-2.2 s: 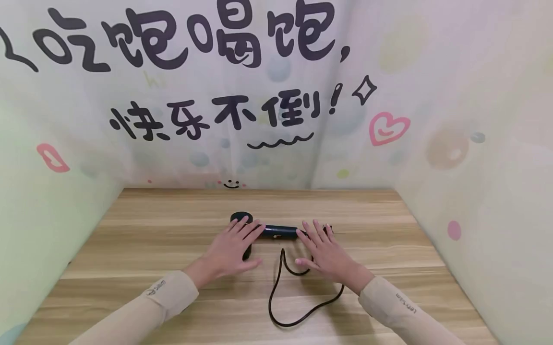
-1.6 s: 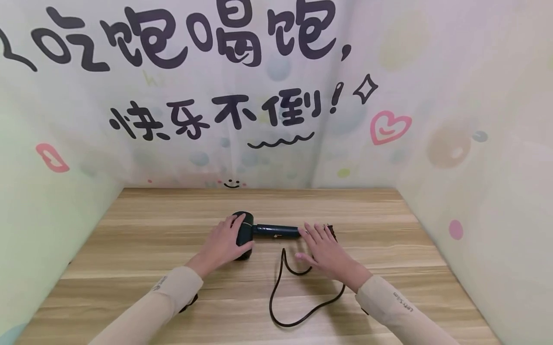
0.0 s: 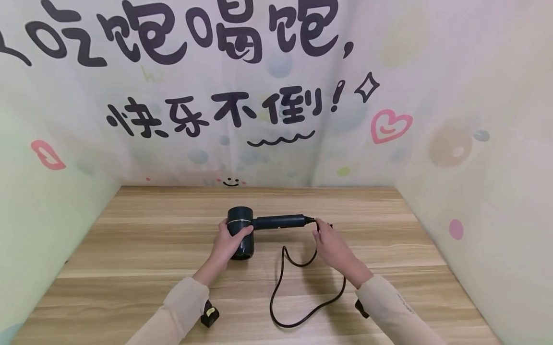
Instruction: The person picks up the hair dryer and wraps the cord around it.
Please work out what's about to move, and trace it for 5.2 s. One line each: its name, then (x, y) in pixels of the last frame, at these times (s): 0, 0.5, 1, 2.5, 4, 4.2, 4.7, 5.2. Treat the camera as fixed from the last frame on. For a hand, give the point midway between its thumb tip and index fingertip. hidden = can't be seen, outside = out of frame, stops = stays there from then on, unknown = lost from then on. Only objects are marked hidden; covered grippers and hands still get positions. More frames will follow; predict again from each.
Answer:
right hand: (314, 224) (320, 227) (323, 229) (309, 226) (267, 245) (265, 247) (261, 247) (260, 247)

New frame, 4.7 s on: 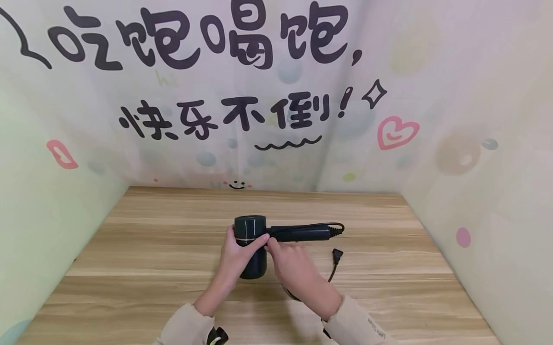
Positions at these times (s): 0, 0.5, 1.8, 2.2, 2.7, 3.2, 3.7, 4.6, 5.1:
dark teal hair dryer with black cord: (273, 233) (273, 231) (277, 243) (280, 252) (282, 260) (278, 255) (275, 248) (271, 236) (269, 232)
left hand: (255, 229) (252, 226) (257, 229) (261, 233) (264, 238) (259, 237) (256, 231) (249, 222) (246, 218)

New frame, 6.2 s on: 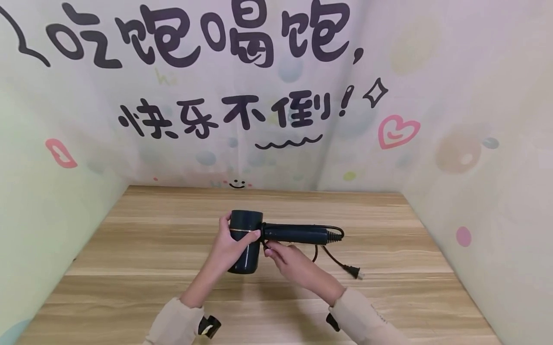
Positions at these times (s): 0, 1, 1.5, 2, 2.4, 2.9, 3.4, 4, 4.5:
dark teal hair dryer with black cord: (270, 232) (276, 242) (276, 246) (277, 254) (278, 253) (278, 246) (274, 232) (269, 223) (269, 222)
left hand: (245, 221) (255, 226) (256, 225) (259, 230) (261, 230) (260, 226) (255, 220) (244, 215) (245, 214)
right hand: (265, 252) (277, 246) (287, 246) (290, 245) (290, 241) (290, 236) (281, 236) (266, 244) (259, 245)

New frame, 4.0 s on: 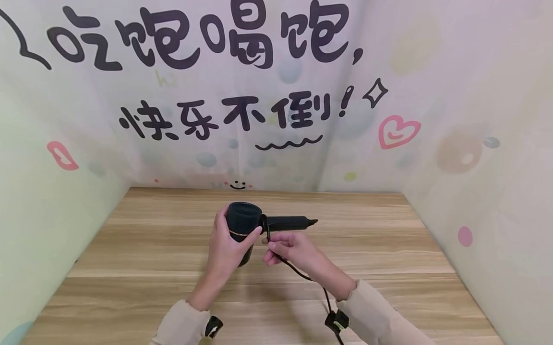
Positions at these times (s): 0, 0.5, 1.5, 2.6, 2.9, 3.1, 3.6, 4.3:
dark teal hair dryer with black cord: (270, 223) (269, 223) (269, 221) (281, 257) (281, 260) (279, 254) (276, 245) (274, 236)
left hand: (244, 216) (245, 215) (244, 215) (263, 234) (266, 236) (264, 234) (258, 226) (254, 222)
right hand: (266, 245) (259, 246) (264, 244) (287, 237) (285, 238) (284, 240) (284, 245) (278, 253)

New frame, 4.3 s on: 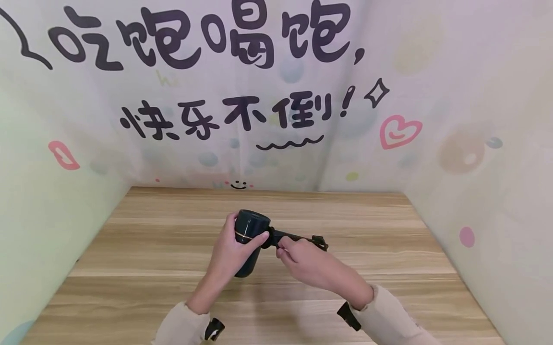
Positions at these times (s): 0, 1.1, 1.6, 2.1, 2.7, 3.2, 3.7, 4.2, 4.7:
dark teal hair dryer with black cord: (275, 237) (277, 227) (275, 226) (276, 229) (276, 229) (276, 233) (279, 242) (280, 249) (279, 250)
left hand: (254, 222) (253, 216) (251, 215) (252, 219) (252, 221) (252, 223) (257, 228) (260, 232) (259, 232)

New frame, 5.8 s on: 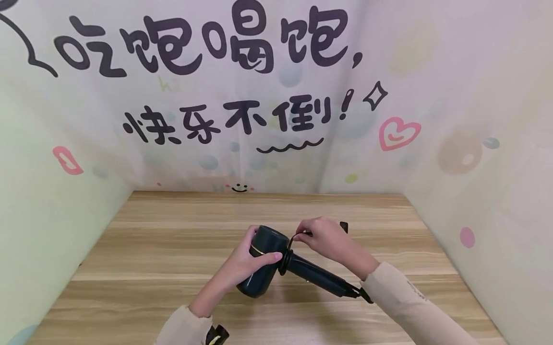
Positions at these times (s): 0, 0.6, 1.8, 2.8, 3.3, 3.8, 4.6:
dark teal hair dryer with black cord: (289, 262) (285, 262) (278, 239) (273, 236) (275, 236) (279, 243) (281, 259)
left hand: (274, 243) (270, 242) (256, 227) (250, 225) (252, 226) (256, 231) (261, 238)
right hand: (294, 238) (299, 243) (280, 253) (267, 265) (268, 263) (271, 257) (290, 245)

